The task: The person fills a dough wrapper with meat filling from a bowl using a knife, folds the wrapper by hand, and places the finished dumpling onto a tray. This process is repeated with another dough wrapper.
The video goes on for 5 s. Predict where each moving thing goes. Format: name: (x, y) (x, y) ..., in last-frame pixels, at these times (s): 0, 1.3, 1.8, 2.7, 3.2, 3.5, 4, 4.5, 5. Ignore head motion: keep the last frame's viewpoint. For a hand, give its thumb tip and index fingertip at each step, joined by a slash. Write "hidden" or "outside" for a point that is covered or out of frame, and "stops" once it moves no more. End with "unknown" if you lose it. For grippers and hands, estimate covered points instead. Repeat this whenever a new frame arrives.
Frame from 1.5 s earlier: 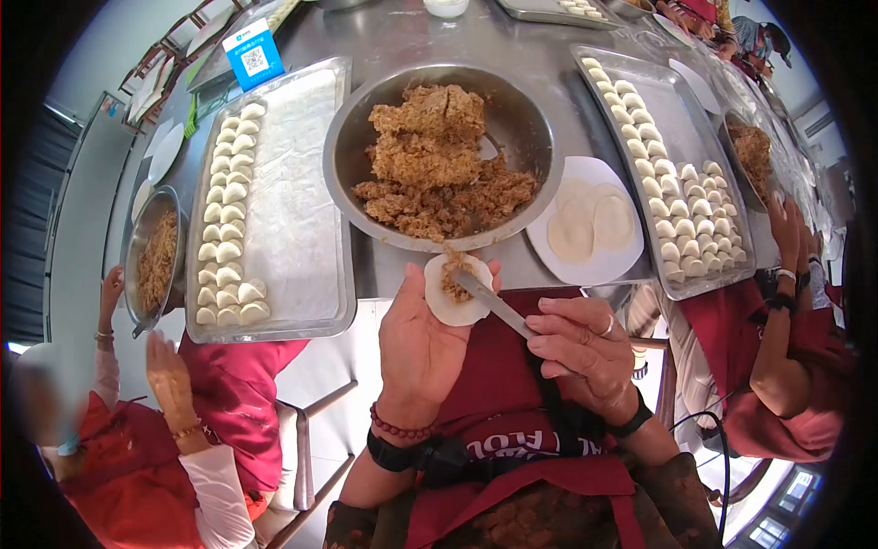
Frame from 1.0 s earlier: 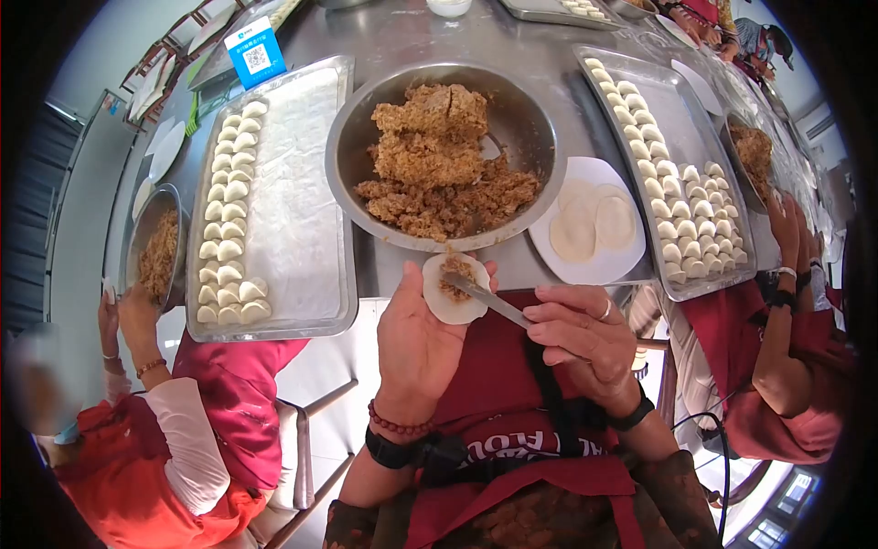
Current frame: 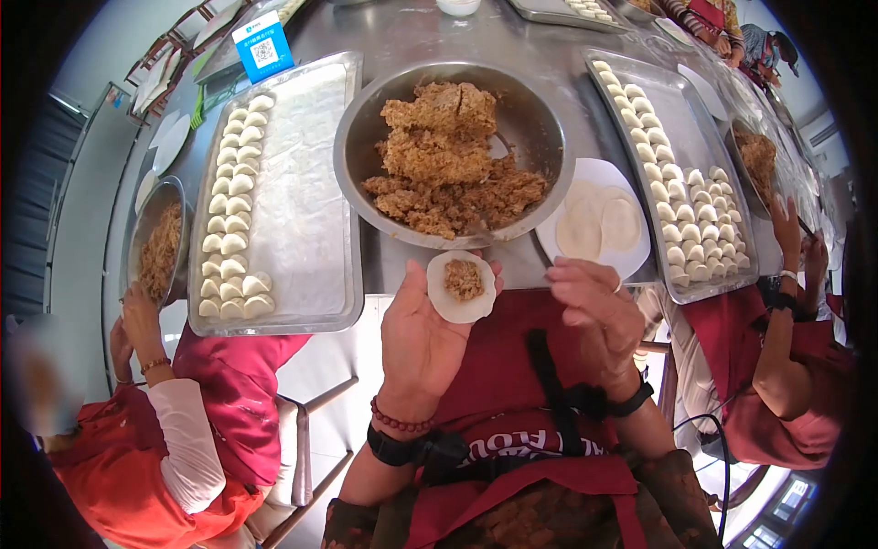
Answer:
metal filling knife: (540, 251) (538, 214) stops
dumpling dough wrapper: (461, 285) (493, 303) (516, 308) (505, 303) (510, 311) (522, 309) (525, 315) (526, 318) (528, 326)
left hand: (407, 264)/(456, 245) (435, 278)/(489, 264) (470, 290)/(514, 271) (504, 311)/(503, 273) (513, 324)/(514, 279) (523, 319)/(519, 279) (542, 320)/(525, 274) (537, 320)/(525, 275) (540, 327)/(536, 284)
right hand: (551, 322)/(552, 292) (527, 333)/(526, 300) (536, 326)/(538, 310) (533, 302)/(537, 259) (536, 303)/(521, 291) (551, 302)/(538, 289) (547, 308)/(538, 294) (550, 310)/(541, 298) (544, 322)/(532, 310)

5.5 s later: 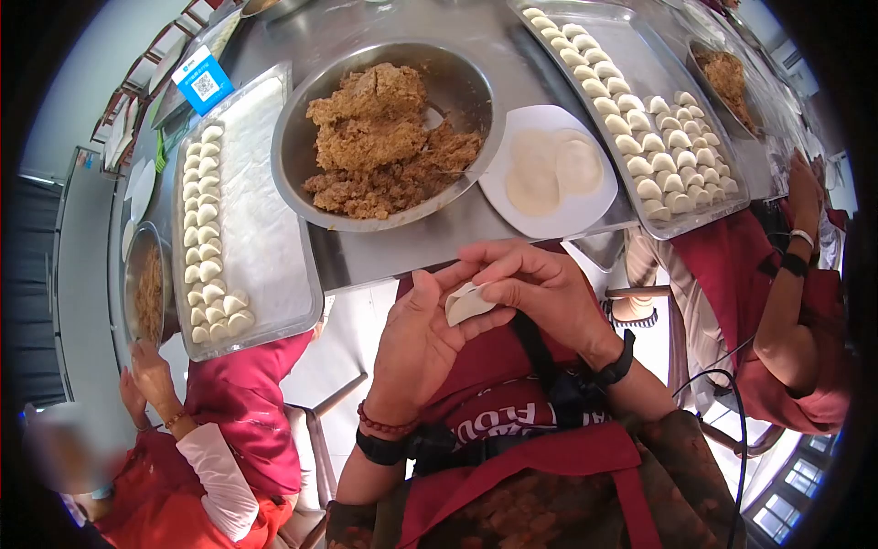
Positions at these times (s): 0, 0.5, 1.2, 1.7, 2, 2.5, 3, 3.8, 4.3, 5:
dumpling dough wrapper: (469, 302) (464, 320) (457, 304) (456, 298) (461, 295) (477, 291) (474, 288) (470, 294) (472, 299) (476, 305)
left hand: (413, 268)/(481, 263) (421, 269)/(487, 277) (437, 271)/(480, 263) (423, 268)/(476, 262) (422, 271)/(469, 259) (446, 272)/(487, 266) (426, 272)/(477, 262) stops
right hand: (488, 290)/(481, 283) (480, 311)/(472, 300) (473, 308)/(472, 291) (474, 301)/(470, 290) (472, 303)/(471, 285) (471, 308)/(469, 275) (472, 294)/(469, 281) (481, 303)/(471, 292) (474, 303)/(466, 292) (473, 320)/(463, 303)

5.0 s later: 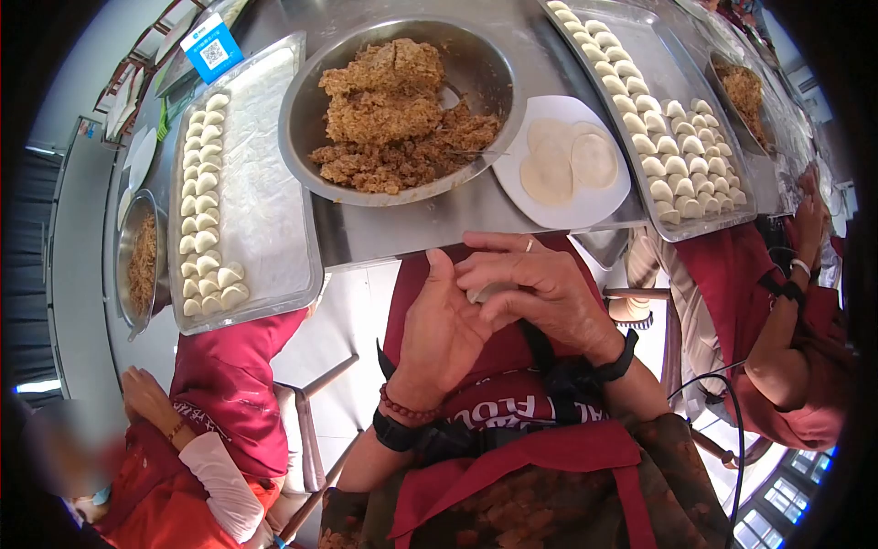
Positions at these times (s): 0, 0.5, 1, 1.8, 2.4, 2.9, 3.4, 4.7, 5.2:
left hand: (431, 252)/(498, 244) (421, 251)/(492, 244) (420, 252)/(489, 244) (457, 267)/(487, 240) (446, 271)/(473, 239) (453, 272)/(483, 242) (426, 259)/(483, 248) (436, 253)/(503, 263) (433, 250)/(502, 260)
right hand: (483, 305)/(473, 288) (484, 299)/(475, 282) (490, 288)/(482, 261) (492, 289)/(482, 253) (505, 280)/(505, 254) (496, 302)/(491, 282) (495, 305)/(486, 293) (492, 329)/(487, 312) (490, 337)/(484, 323)

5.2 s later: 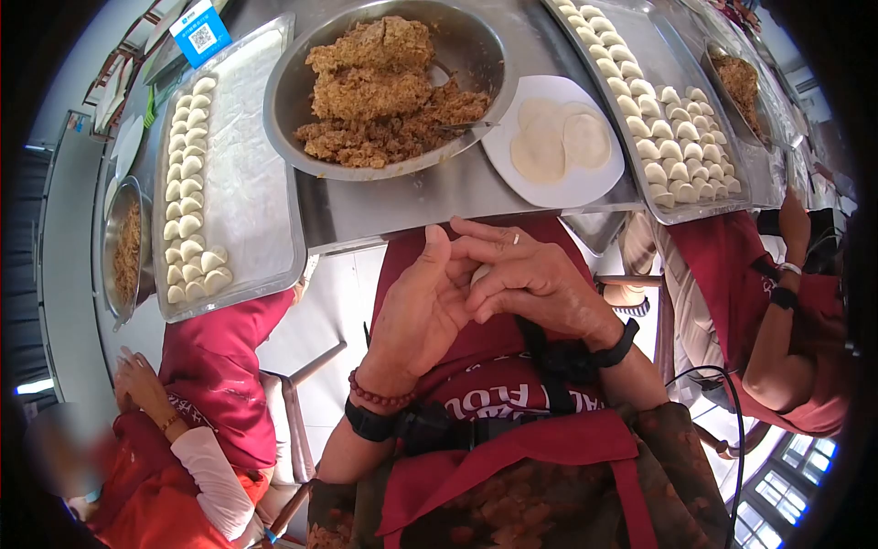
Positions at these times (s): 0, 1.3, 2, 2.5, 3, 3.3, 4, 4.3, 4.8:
dumpling dough wrapper: (480, 276) (491, 259) (606, 121) (666, 67) (651, 79) stops
left hand: (421, 226)/(493, 237) (416, 213)/(499, 212) (463, 157)/(498, 166) (448, 166)/(456, 167) (448, 166)/(457, 165) (449, 169)/(457, 166) (458, 183)/(471, 182) (473, 216)/(493, 215) (499, 188)/(542, 212)
right hand: (481, 318)/(474, 303) (505, 262)/(499, 251) (617, 105)/(603, 101) (668, 56)/(663, 55) (658, 75)/(651, 71) (659, 82)/(646, 73) (554, 165)/(552, 143) (587, 182)/(575, 162) (573, 161)/(571, 150)

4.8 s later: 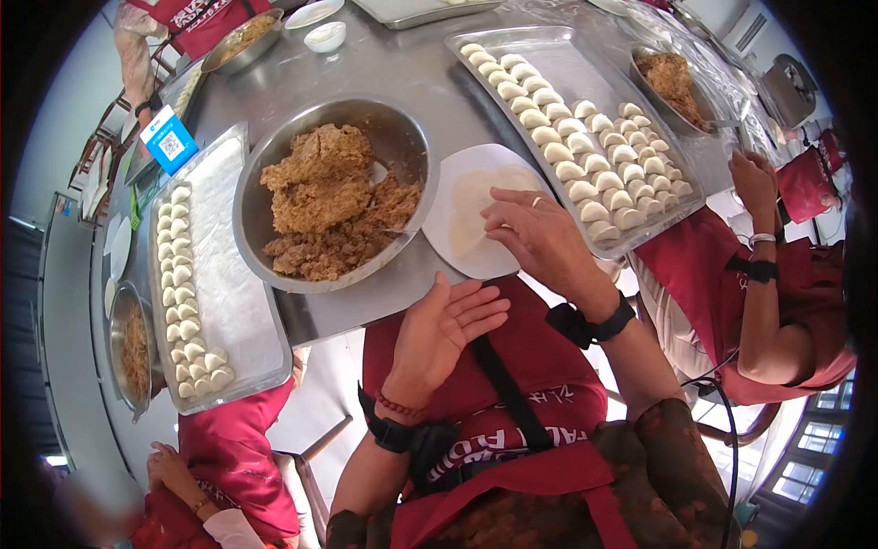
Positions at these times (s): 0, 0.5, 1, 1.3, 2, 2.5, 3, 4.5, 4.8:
metal filling knife: (398, 231) (398, 231) (398, 231) (398, 231) (396, 235) (366, 221) (380, 238) (366, 329) (386, 309)
dumpling dough wrapper: (512, 192) (444, 299) (414, 316) (399, 324) (365, 333) (358, 329) (350, 320) (341, 322) (341, 326)
left hand: (438, 275)/(482, 285) (439, 296)/(453, 278) (402, 319)/(419, 295) (385, 323)/(402, 302) (346, 326)/(365, 309) (333, 321)/(356, 305) (314, 309)/(344, 289) (291, 315)/(328, 289) (295, 318)/(330, 294)
right hand: (499, 234)/(497, 224) (490, 313)/(487, 298) (427, 330)/(423, 326) (417, 339)/(414, 340) (391, 241)/(385, 227) (387, 222)/(376, 215) (393, 227)/(387, 229) (415, 375)/(404, 359) (438, 350)/(428, 336)

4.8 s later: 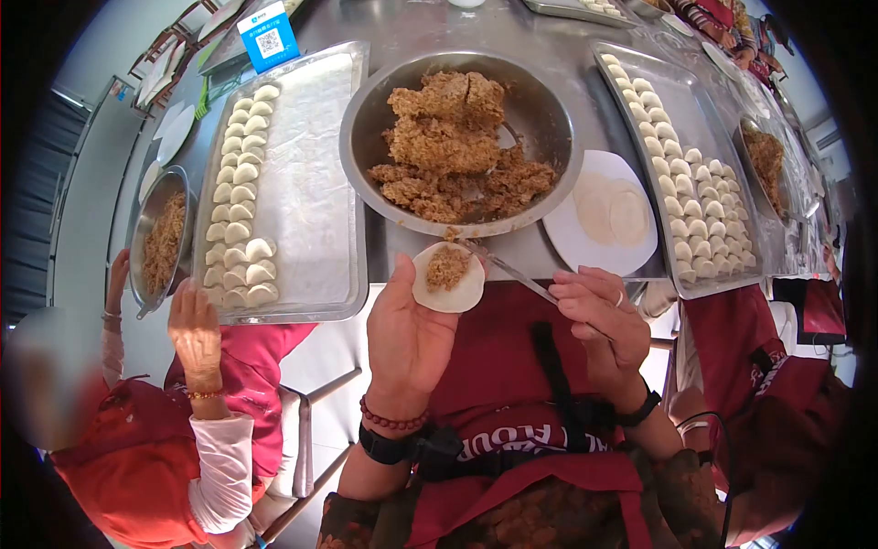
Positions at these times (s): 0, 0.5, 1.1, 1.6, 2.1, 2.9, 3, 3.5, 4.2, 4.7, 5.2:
metal filling knife: (516, 274) (548, 245) (480, 286) (492, 312) (499, 308) (520, 211) (508, 205) (515, 215) stops
dumpling dough wrapper: (447, 277) (451, 272) (445, 267) (438, 274) (446, 280) (459, 286) (465, 287) (491, 295) (530, 306) (523, 317) (524, 308)
left hand: (399, 254)/(445, 241) (402, 248)/(448, 233) (395, 242)/(444, 225) (380, 256)/(437, 240) (389, 261)/(445, 249) (402, 262)/(459, 253) (407, 264)/(466, 255) (431, 267)/(491, 260) (542, 308)/(543, 277) (546, 315)/(541, 284) (516, 316)/(513, 271)
right hand: (562, 331)/(556, 314) (572, 301)/(562, 277) (527, 344)/(524, 325) (538, 369)/(539, 346) (544, 360)/(541, 343) (564, 248)/(566, 230) (540, 229)/(540, 212) (542, 314)/(547, 289) (549, 316)/(551, 305) (544, 304)/(543, 295) (547, 317)/(526, 287)

